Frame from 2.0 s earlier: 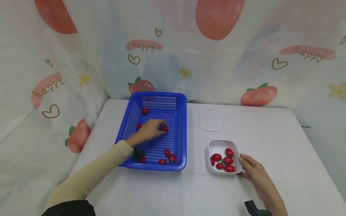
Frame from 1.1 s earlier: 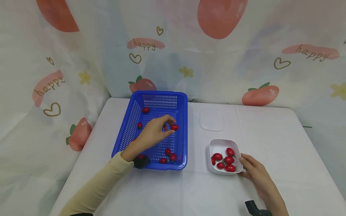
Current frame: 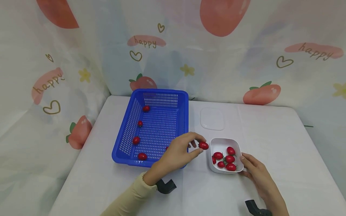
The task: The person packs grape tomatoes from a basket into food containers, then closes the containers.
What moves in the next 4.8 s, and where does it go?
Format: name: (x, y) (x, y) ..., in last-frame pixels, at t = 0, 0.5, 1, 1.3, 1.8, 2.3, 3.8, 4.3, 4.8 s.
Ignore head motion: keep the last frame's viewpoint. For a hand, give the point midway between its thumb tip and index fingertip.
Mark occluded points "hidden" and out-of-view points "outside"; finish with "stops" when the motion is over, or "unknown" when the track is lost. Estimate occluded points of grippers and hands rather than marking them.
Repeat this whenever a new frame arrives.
red grape tomato: (203, 145) (215, 151) (227, 154) (228, 153) (227, 152) hidden hidden (224, 150) (224, 150)
left hand: (210, 145) (221, 151) (233, 155) (234, 153) (232, 150) (232, 152) (233, 150) (227, 154) (212, 157)

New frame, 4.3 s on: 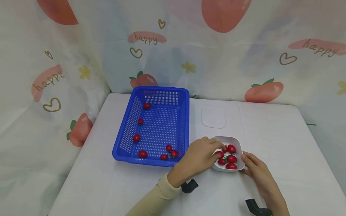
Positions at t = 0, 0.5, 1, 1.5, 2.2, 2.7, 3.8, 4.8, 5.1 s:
red grape tomato: (169, 148) (169, 148) (169, 148) (169, 148) (168, 148) (167, 151) (169, 138) (213, 147) (217, 146)
left hand: (228, 152) (212, 156) (190, 151) (178, 145) (177, 151) (175, 151) (176, 139) (220, 147) (224, 147)

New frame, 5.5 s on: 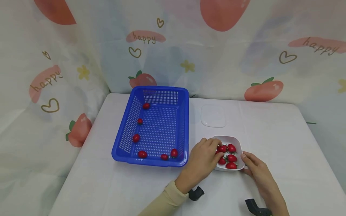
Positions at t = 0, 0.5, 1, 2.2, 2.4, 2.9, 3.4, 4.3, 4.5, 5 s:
left hand: (228, 149) (225, 149) (223, 150) (224, 152) (224, 152) (223, 151) (213, 149) (185, 149) (185, 150) (184, 152)

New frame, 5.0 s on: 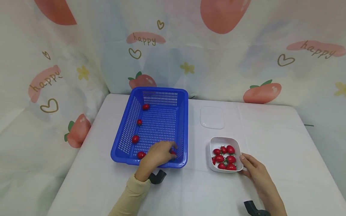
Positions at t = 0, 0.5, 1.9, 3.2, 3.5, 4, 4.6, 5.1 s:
red grape tomato: (172, 153) (172, 155) (171, 153) (189, 138) (200, 141) (216, 147) (226, 152) (228, 154)
left hand: (183, 153) (181, 156) (181, 152) (196, 137) (207, 141) (223, 147) (233, 151) (235, 154)

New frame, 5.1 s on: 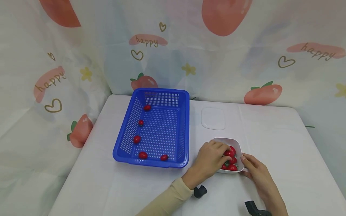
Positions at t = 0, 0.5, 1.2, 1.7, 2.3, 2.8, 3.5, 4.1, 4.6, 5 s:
left hand: (236, 154) (235, 156) (234, 155) (233, 154) (226, 153) (217, 154) (186, 149) (173, 149) (170, 150) (170, 154)

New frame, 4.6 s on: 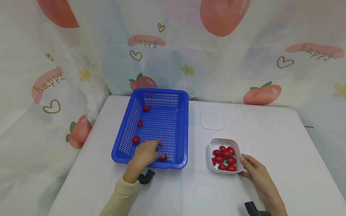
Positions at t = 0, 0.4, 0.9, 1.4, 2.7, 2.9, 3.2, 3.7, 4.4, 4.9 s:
red grape tomato: (163, 158) (163, 158) (164, 159) (165, 157) (183, 145) (192, 146) (203, 147) (218, 153) (227, 160) (228, 162)
left hand: (169, 151) (169, 155) (172, 159) (172, 157) (190, 146) (199, 146) (210, 148) (225, 153) (233, 159) (233, 161)

